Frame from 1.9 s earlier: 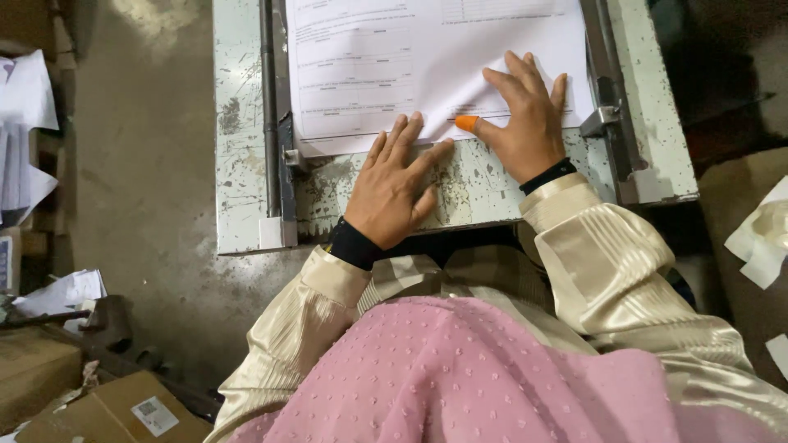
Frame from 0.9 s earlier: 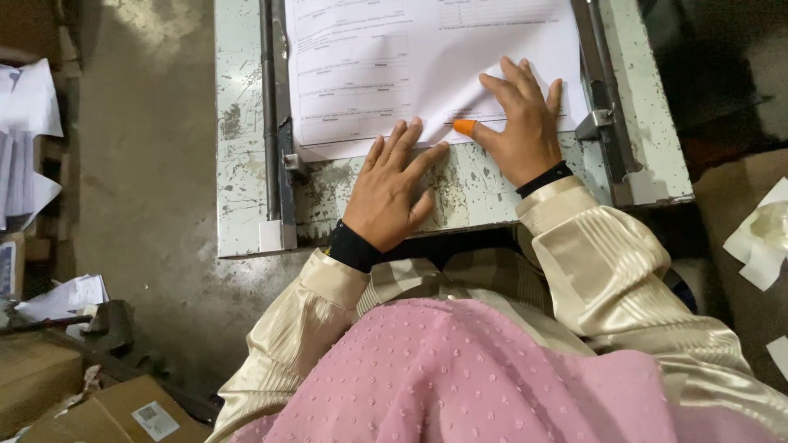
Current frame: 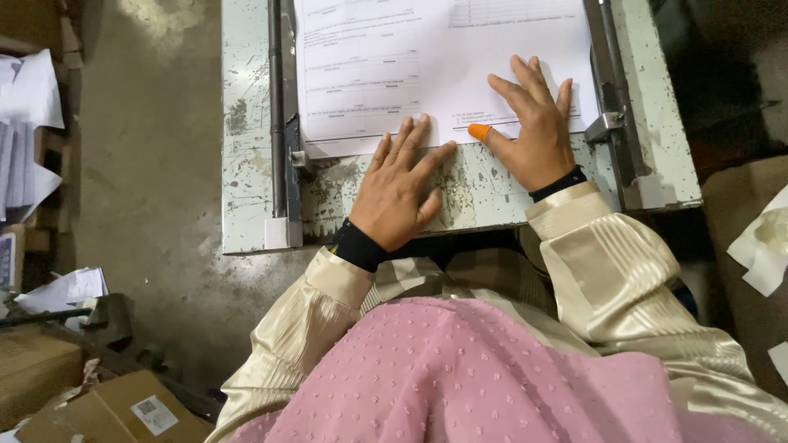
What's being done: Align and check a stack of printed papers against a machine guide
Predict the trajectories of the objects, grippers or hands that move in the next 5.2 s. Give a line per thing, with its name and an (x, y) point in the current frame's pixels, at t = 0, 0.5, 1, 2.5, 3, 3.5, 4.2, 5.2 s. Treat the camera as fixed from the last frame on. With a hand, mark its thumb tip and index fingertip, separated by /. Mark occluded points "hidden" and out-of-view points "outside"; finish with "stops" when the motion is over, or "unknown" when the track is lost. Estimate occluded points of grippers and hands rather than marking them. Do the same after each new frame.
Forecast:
left hand: (434, 193)/(453, 145) (435, 191)/(455, 145) (435, 193)/(454, 143) (439, 192)/(456, 145) (442, 192)/(455, 144) (440, 191)/(453, 144) (445, 191)/(457, 142) (450, 189)/(459, 143)

